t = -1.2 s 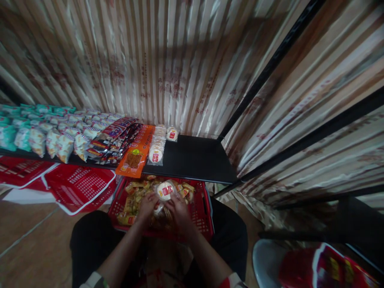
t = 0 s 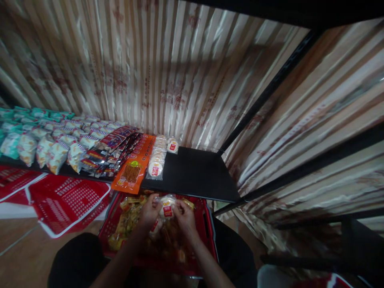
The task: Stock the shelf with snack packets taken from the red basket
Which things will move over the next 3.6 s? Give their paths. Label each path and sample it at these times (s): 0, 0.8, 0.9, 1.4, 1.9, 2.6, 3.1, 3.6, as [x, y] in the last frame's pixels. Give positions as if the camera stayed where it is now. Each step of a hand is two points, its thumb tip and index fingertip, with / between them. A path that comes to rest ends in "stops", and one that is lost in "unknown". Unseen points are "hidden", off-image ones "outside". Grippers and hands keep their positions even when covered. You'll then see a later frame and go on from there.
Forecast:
round white rice cracker packet with red label: [167, 207] [182, 176] [181, 173] [177, 163] [176, 154] [175, 149] stops
left hand: [163, 203]/[160, 196] [176, 176]/[175, 171] [176, 175]/[175, 169] [176, 171]/[176, 163] [178, 165]/[177, 157] [177, 160]/[175, 153] [176, 159]/[175, 152] [178, 162]/[180, 157]
right hand: [172, 205]/[172, 204] [188, 174]/[187, 176] [187, 172]/[185, 174] [182, 162]/[182, 162] [180, 155]/[179, 155] [179, 151]/[178, 151] [178, 151]/[178, 151] [184, 155]/[183, 153]

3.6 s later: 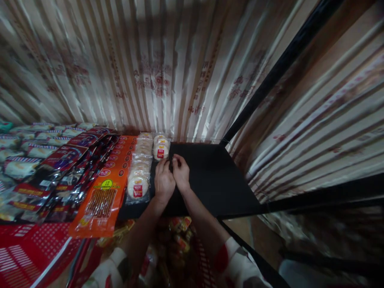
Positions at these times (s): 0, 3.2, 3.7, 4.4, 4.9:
round white rice cracker packet with red label: hidden [160, 237] [158, 240] [165, 244] [164, 234]
right hand: [175, 159]/[174, 156] [166, 248]/[161, 236] [167, 248]/[162, 238] [165, 239]/[164, 231] [168, 239]/[170, 229]

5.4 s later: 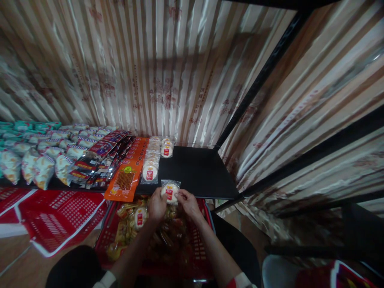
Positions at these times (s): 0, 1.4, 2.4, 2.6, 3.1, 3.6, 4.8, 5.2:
round white rice cracker packet with red label: [170, 193] [170, 168] [168, 157] stops
left hand: [164, 195]/[165, 191] [168, 182]/[166, 171] [169, 169]/[166, 161] [169, 168]/[165, 160] [169, 167]/[166, 160] [170, 178]/[174, 173] [138, 218]/[137, 217] [137, 217]/[135, 216]
right hand: [175, 194]/[175, 195] [175, 169]/[174, 168] [174, 158]/[173, 158] [174, 157]/[172, 157] [173, 158]/[173, 156] [176, 168]/[173, 165] [147, 215]/[149, 209] [146, 215]/[145, 214]

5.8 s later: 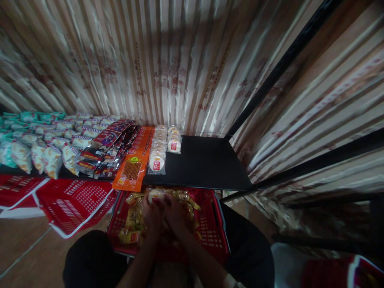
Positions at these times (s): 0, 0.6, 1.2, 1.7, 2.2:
round white rice cracker packet with red label: [156, 197] [172, 188] [181, 174] [181, 166] [179, 157]
left hand: [151, 202]/[149, 194] [165, 195]/[163, 186] [174, 181]/[173, 171] [175, 174]/[174, 165] [177, 169]/[174, 158]
right hand: [164, 199]/[163, 195] [179, 189]/[178, 182] [187, 175]/[185, 172] [187, 167]/[185, 164] [184, 158]/[183, 156]

